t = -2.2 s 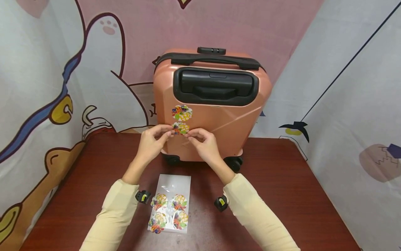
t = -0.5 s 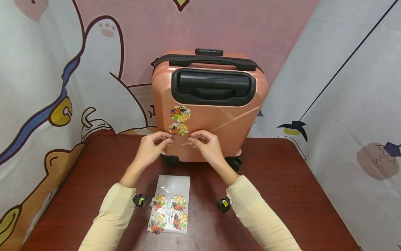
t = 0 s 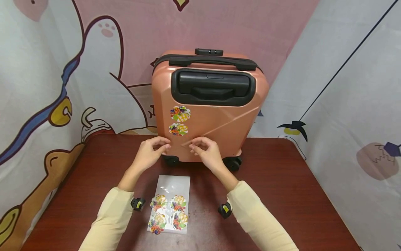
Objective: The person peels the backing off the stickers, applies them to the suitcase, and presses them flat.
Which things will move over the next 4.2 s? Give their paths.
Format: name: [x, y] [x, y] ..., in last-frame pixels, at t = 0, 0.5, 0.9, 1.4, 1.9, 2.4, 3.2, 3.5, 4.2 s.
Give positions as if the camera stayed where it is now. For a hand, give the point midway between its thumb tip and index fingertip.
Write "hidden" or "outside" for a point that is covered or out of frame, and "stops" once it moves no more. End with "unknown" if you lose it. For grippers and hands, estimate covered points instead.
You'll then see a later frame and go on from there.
left hand: [174, 144] [170, 153] [169, 164] [162, 178] [158, 188] [159, 191] stops
right hand: [195, 145] [197, 158] [195, 172] [196, 184] [196, 192] [195, 194] [195, 196] [195, 195] [196, 190]

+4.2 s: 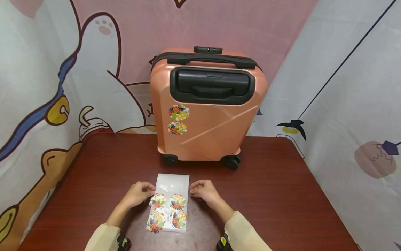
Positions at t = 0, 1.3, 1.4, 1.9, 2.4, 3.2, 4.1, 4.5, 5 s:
right hand: [195, 189] [192, 187] [192, 187] [190, 191] [191, 189] [193, 186] [174, 190] stops

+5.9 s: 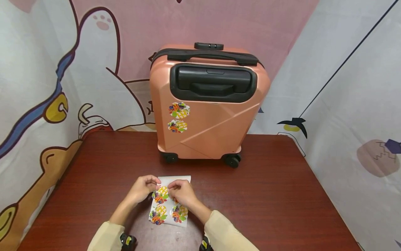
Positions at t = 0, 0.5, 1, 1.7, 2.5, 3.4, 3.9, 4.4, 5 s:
colorful fruit sticker: [160, 195] [160, 195] [161, 195] [161, 195] [162, 193] [166, 184] [169, 181] [173, 172] [180, 161]
left hand: [164, 186] [164, 187] [164, 187] [164, 185] [161, 186] [162, 181] [165, 181] [170, 173] [176, 160]
right hand: [172, 191] [171, 192] [171, 193] [171, 193] [172, 192] [177, 183] [179, 181] [184, 173] [190, 159]

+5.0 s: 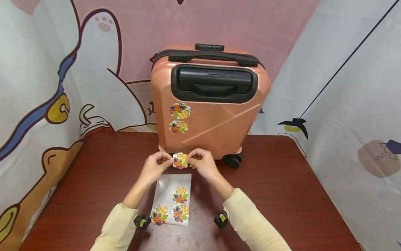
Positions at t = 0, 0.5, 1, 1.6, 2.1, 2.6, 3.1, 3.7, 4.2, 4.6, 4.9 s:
colorful fruit sticker: [180, 161] [187, 150] [193, 140] [200, 128] [202, 122] [203, 119] [203, 117] stops
left hand: [176, 160] [183, 150] [188, 140] [195, 127] [196, 121] [198, 117] [198, 115] stops
right hand: [191, 159] [197, 149] [204, 139] [212, 127] [215, 120] [216, 116] [216, 114] [217, 113] [216, 112] [217, 112] [214, 114]

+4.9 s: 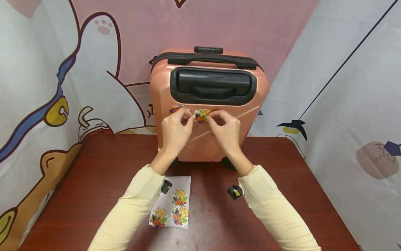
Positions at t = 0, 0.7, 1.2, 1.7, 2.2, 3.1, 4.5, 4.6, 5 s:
right hand: [213, 116] [209, 112] [209, 115] [207, 116] [207, 118] [208, 114] [205, 112] [204, 113] [204, 109]

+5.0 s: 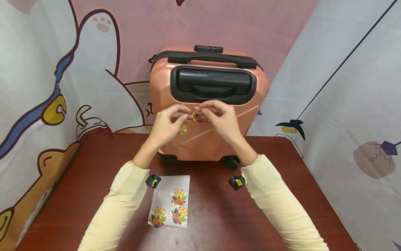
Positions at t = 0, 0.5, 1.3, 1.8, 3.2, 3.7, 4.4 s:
left hand: [194, 114] [194, 115] [193, 125] [186, 134] [173, 162] [164, 175] [157, 188]
right hand: [204, 109] [216, 113] [218, 127] [217, 135] [205, 171] [201, 183] [196, 187]

